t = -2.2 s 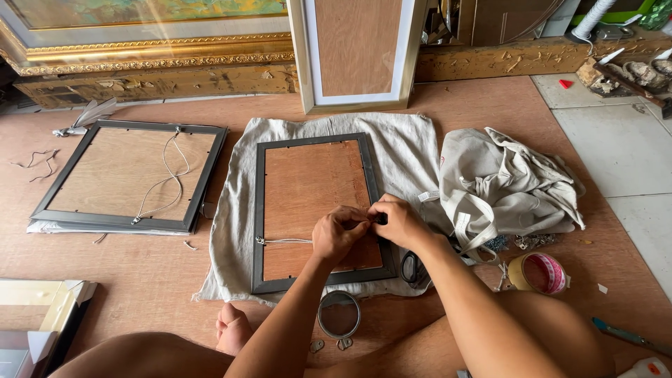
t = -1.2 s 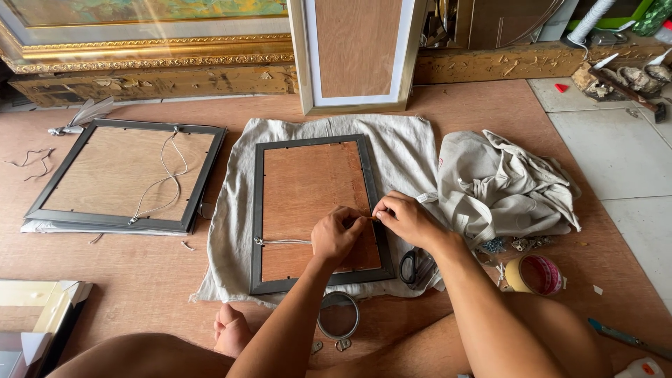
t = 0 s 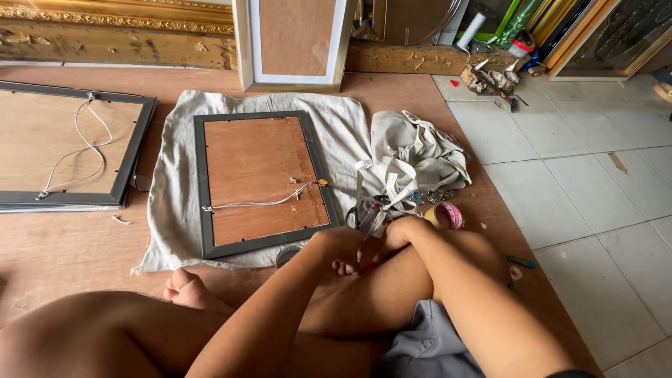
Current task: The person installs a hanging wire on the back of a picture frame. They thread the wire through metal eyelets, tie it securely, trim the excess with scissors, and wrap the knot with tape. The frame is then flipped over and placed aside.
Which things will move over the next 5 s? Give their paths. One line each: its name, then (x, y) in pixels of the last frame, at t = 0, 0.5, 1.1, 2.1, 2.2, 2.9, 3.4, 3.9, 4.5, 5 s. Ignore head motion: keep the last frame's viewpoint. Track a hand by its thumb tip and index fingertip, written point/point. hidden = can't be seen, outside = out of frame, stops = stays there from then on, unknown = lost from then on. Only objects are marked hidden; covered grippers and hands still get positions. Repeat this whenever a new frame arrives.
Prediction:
red-handled cutter: (370, 252) (369, 250) (379, 228) (340, 172) (335, 176) (333, 170) (332, 175) (344, 170) (348, 180) (340, 182)
black-handled scissors: (355, 215) (355, 215) (366, 172) (397, 148) stops
left hand: (353, 273)/(352, 269) (358, 268)/(357, 256) (310, 179)/(308, 174) (317, 183)/(316, 182) (315, 184)/(314, 181) (318, 182)/(316, 179) (314, 184)/(315, 183) (316, 182)/(314, 181) (323, 170)/(321, 170) (321, 167)/(320, 167)
right hand: (362, 266)/(383, 251) (358, 228)/(380, 234) (359, 235)/(378, 220) (324, 176)/(325, 171) (326, 180)/(321, 177) (325, 174)/(322, 171) (324, 172)/(322, 173) (339, 175)/(345, 162) (346, 184)/(339, 178) (336, 187)/(331, 176)

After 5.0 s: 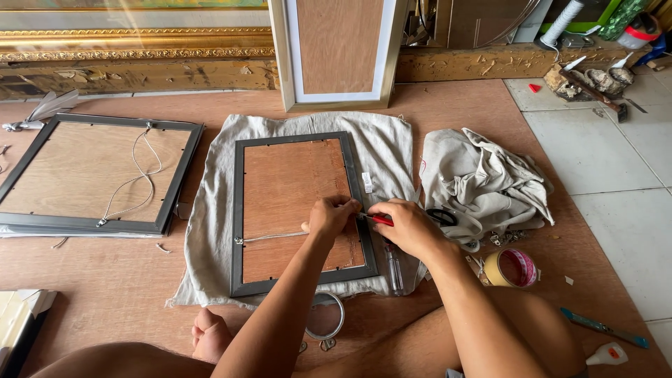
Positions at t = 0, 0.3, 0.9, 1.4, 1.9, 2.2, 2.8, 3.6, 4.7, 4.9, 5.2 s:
red-handled cutter: (380, 219) (380, 218) (375, 221) (374, 223) (382, 217) (395, 210) hidden hidden (418, 237) stops
white hanging wire: (288, 235) (287, 235) (287, 235) (287, 235) (287, 235) (288, 235) (289, 235) (289, 234) (285, 239) (267, 245) (318, 234)
left hand: (358, 203)/(357, 202) (359, 203)/(358, 202) (361, 202)/(358, 200) (359, 201)/(358, 199) (357, 195)/(357, 199) (337, 185)/(352, 194) (354, 188)/(354, 193) (358, 224)/(351, 207) (354, 225)/(348, 223) (342, 240)/(333, 232) (315, 260)/(310, 238)
right hand: (374, 226)/(370, 213) (376, 225)/(370, 212) (367, 234)/(368, 216) (364, 234)/(367, 215) (371, 226)/(373, 212) (386, 211)/(390, 205) (378, 202)/(377, 203) (377, 209)/(381, 206) (351, 222)/(359, 223) (349, 223)/(352, 227) (350, 223)/(354, 201)

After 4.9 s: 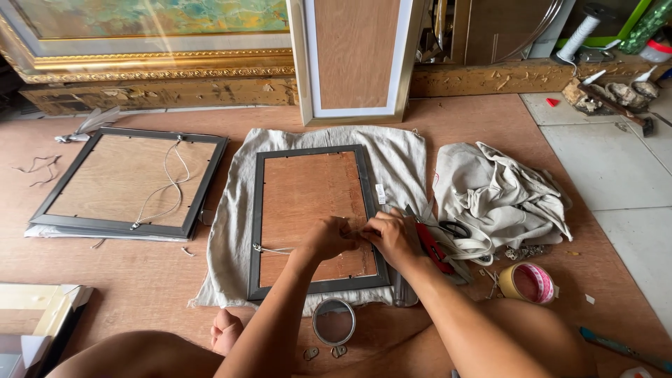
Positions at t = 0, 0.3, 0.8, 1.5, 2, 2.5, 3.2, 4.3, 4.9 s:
black picture frame: (316, 219) (316, 220) (317, 218) (325, 182) (331, 197) (310, 199) (188, 166) (169, 170) (160, 160)
white hanging wire: (286, 250) (334, 240) (337, 257) (327, 221) hidden hidden hidden hidden hidden
left hand: (356, 247)/(348, 240) (330, 265)/(326, 244) (330, 297)/(328, 266) (325, 254)/(315, 231) (210, 175)/(203, 217) (177, 175)/(191, 188) (91, 233)/(111, 241) (142, 209)/(134, 228) (164, 188)/(157, 184)
right hand: (363, 231)/(366, 234) (364, 230)/(368, 209) (364, 246)/(371, 227) (378, 241)/(392, 199) (424, 197)/(429, 181) (405, 215)/(371, 228) (209, 173)/(210, 185) (180, 182)/(204, 193) (348, 187)/(346, 183)

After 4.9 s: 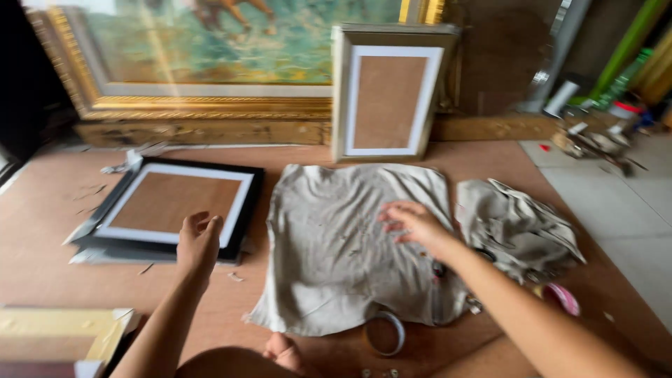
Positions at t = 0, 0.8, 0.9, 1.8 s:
off-white cloth bag: (514, 228) (536, 212) (536, 208) (553, 188)
left hand: (218, 217)/(205, 215) (518, 230)/(518, 225) (515, 228)/(511, 229) (494, 213)/(498, 185)
right hand: (389, 211)/(383, 208) (522, 243)/(525, 255) (520, 230)/(520, 241) (570, 208)/(570, 200)

